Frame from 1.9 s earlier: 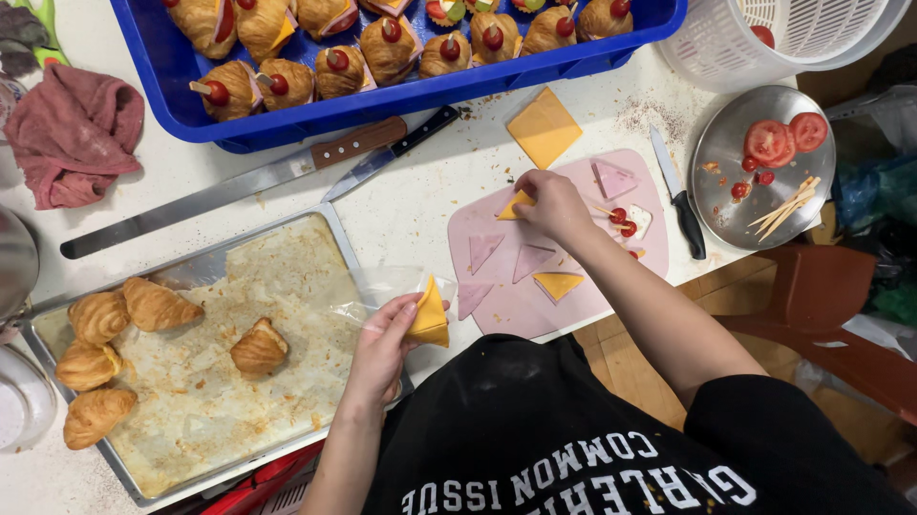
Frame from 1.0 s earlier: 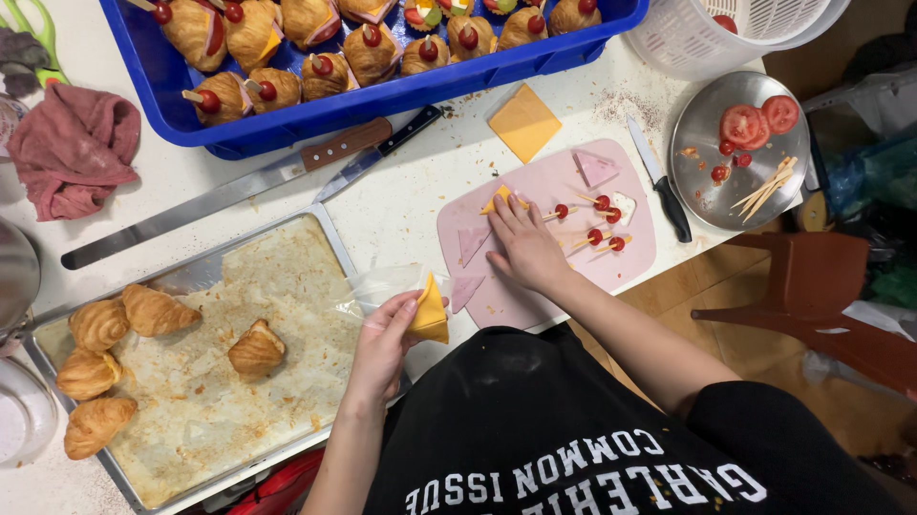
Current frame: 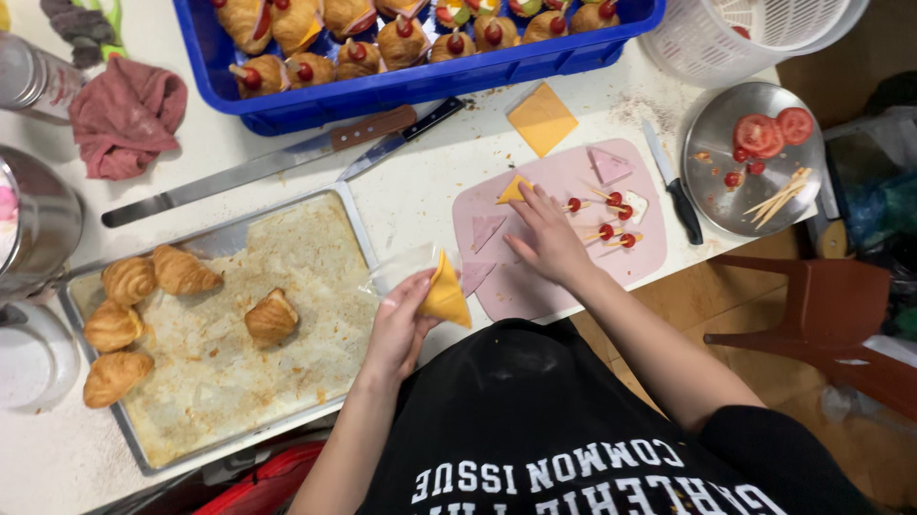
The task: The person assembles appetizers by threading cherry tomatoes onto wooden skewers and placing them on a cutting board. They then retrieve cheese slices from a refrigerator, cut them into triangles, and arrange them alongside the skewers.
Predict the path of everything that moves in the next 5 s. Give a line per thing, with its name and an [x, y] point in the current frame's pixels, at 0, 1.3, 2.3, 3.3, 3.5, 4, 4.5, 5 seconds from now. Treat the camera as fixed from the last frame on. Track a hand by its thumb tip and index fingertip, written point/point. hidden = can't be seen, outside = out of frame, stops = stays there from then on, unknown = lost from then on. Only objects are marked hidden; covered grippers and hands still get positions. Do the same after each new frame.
yellow cheese triangle: [446, 290] [463, 265] [480, 267] [497, 238] [498, 238] [499, 230] stops
yellow cheese triangle: [450, 305] [465, 279] [454, 310] [427, 317] [428, 317] [433, 318] stops
clear plastic cheese wrapper: [401, 269] [420, 262] [423, 273] [411, 278] [409, 272] [422, 278] [419, 276] [425, 280]
left hand: [424, 281]/[440, 270] [459, 287]/[467, 276] [424, 284]/[436, 281] [401, 290]/[413, 289] [401, 290]/[413, 288] [407, 291]/[419, 290] stops
right hand: [508, 239]/[511, 202] [476, 287]/[467, 272] [503, 262]/[495, 266] [514, 230]/[504, 223] [520, 228]/[507, 215] [488, 288]/[491, 241] stops

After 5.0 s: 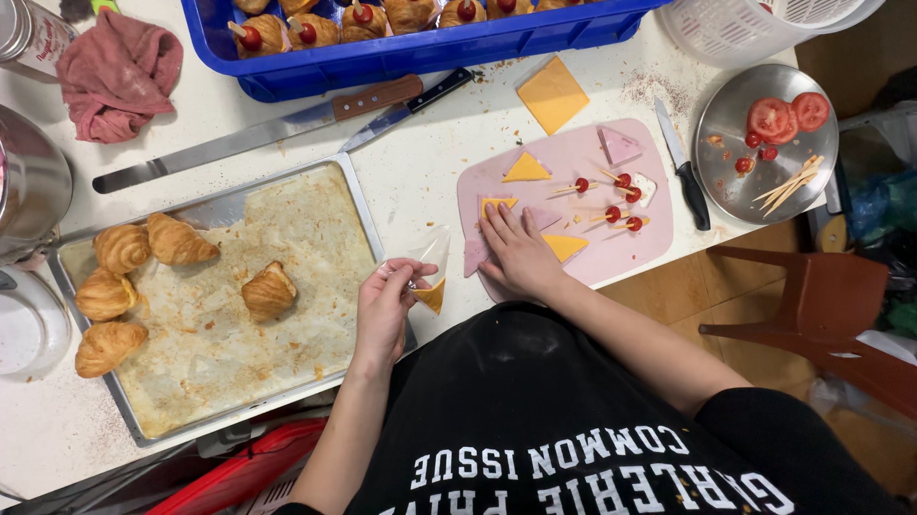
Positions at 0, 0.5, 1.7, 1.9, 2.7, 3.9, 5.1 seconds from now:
yellow cheese triangle: [433, 295] [452, 272] [475, 273] [476, 272] [480, 271] [553, 234] [529, 226]
clear plastic cheese wrapper: [423, 255] [426, 239] [433, 249] [429, 262] [432, 258] [405, 271] [412, 270]
left hand: [407, 267]/[418, 266] [419, 257]/[430, 246] [461, 271]/[465, 258] [462, 271]/[464, 258] [461, 272]/[464, 261] [425, 274]/[430, 266] [430, 274]/[435, 267]
right hand: [482, 267]/[485, 218] [491, 264]/[486, 248] [484, 273]/[467, 270] [477, 280]/[464, 275] [478, 276]/[464, 272] [560, 232]/[559, 231] [539, 226]/[544, 227]

